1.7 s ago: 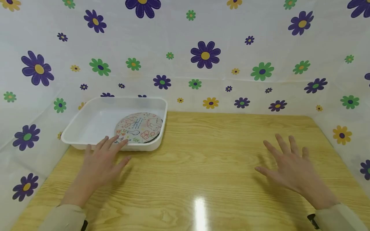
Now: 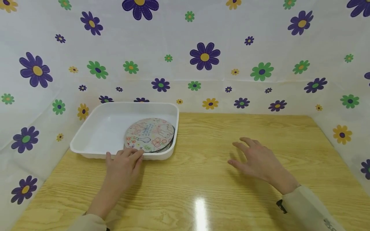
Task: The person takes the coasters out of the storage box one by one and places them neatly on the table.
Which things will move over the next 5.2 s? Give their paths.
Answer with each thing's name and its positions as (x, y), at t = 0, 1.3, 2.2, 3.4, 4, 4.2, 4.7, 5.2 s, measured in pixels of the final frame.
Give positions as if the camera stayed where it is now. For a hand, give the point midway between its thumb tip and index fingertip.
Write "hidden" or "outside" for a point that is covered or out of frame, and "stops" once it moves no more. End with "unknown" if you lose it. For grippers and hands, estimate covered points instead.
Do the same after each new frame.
white plastic storage box: (125, 130) (139, 133) stops
round coaster with colorful floral doodles and blue text: (149, 135) (149, 135) (149, 135) (165, 137) (166, 136) (167, 135) (166, 134) (168, 132)
right hand: (223, 150) (182, 135) (166, 128) (163, 129) (164, 125) (166, 122) stops

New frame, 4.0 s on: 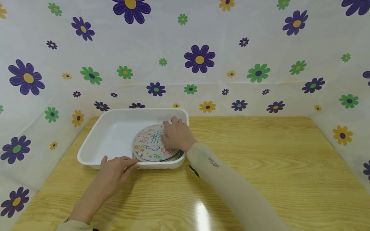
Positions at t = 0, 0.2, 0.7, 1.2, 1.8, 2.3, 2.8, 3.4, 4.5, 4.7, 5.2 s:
round coaster with colorful floral doodles and blue text: (157, 142) (157, 141) (156, 140) (156, 140) (157, 139) (160, 139) (161, 139) (164, 138) (175, 134) (177, 133) (183, 130)
right hand: (161, 129) (162, 126) (163, 125) (162, 124) (164, 123) (168, 125) (171, 126) (174, 126) (187, 123) (189, 122) (196, 121)

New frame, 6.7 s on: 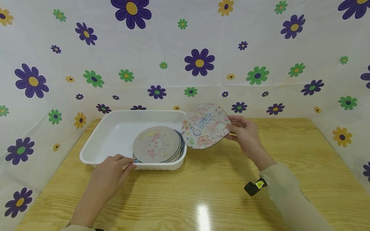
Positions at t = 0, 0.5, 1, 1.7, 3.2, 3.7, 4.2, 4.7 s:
round coaster with colorful floral doodles and blue text: (206, 126) (217, 125) (226, 126) (236, 127) (257, 126) (264, 127) (271, 126) (277, 128)
right hand: (219, 121) (229, 121) (237, 123) (247, 125) (267, 127) (272, 128) (279, 129) (285, 130)

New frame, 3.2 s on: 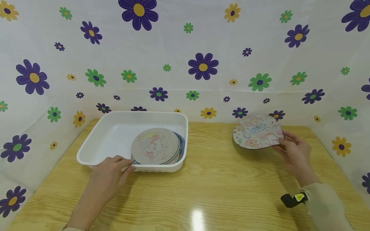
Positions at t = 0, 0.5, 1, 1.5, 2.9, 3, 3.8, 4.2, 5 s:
round coaster with colorful floral doodles and blue text: (258, 132) (264, 133) (272, 132) (277, 134) (281, 140) (281, 140) (280, 142) stops
right hand: (268, 133) (273, 134) (280, 135) (285, 137) (288, 139) (288, 139) (288, 141) (286, 141) (288, 145)

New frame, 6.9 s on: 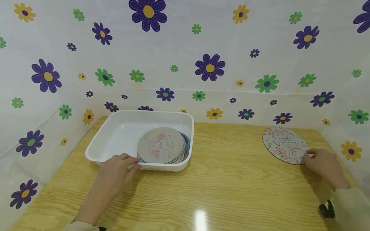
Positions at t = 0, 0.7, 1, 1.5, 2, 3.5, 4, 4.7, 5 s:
right hand: (294, 154) (272, 151) (266, 151) (256, 151) (247, 152) (222, 147) (214, 145) (198, 143) (189, 142)

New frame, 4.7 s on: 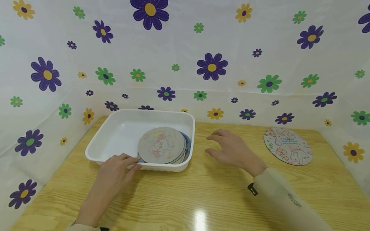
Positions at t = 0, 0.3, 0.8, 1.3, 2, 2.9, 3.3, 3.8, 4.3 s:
right hand: (200, 143) (191, 142) (179, 143) (172, 141) (164, 142) (166, 142) (165, 140) (166, 128) (163, 131)

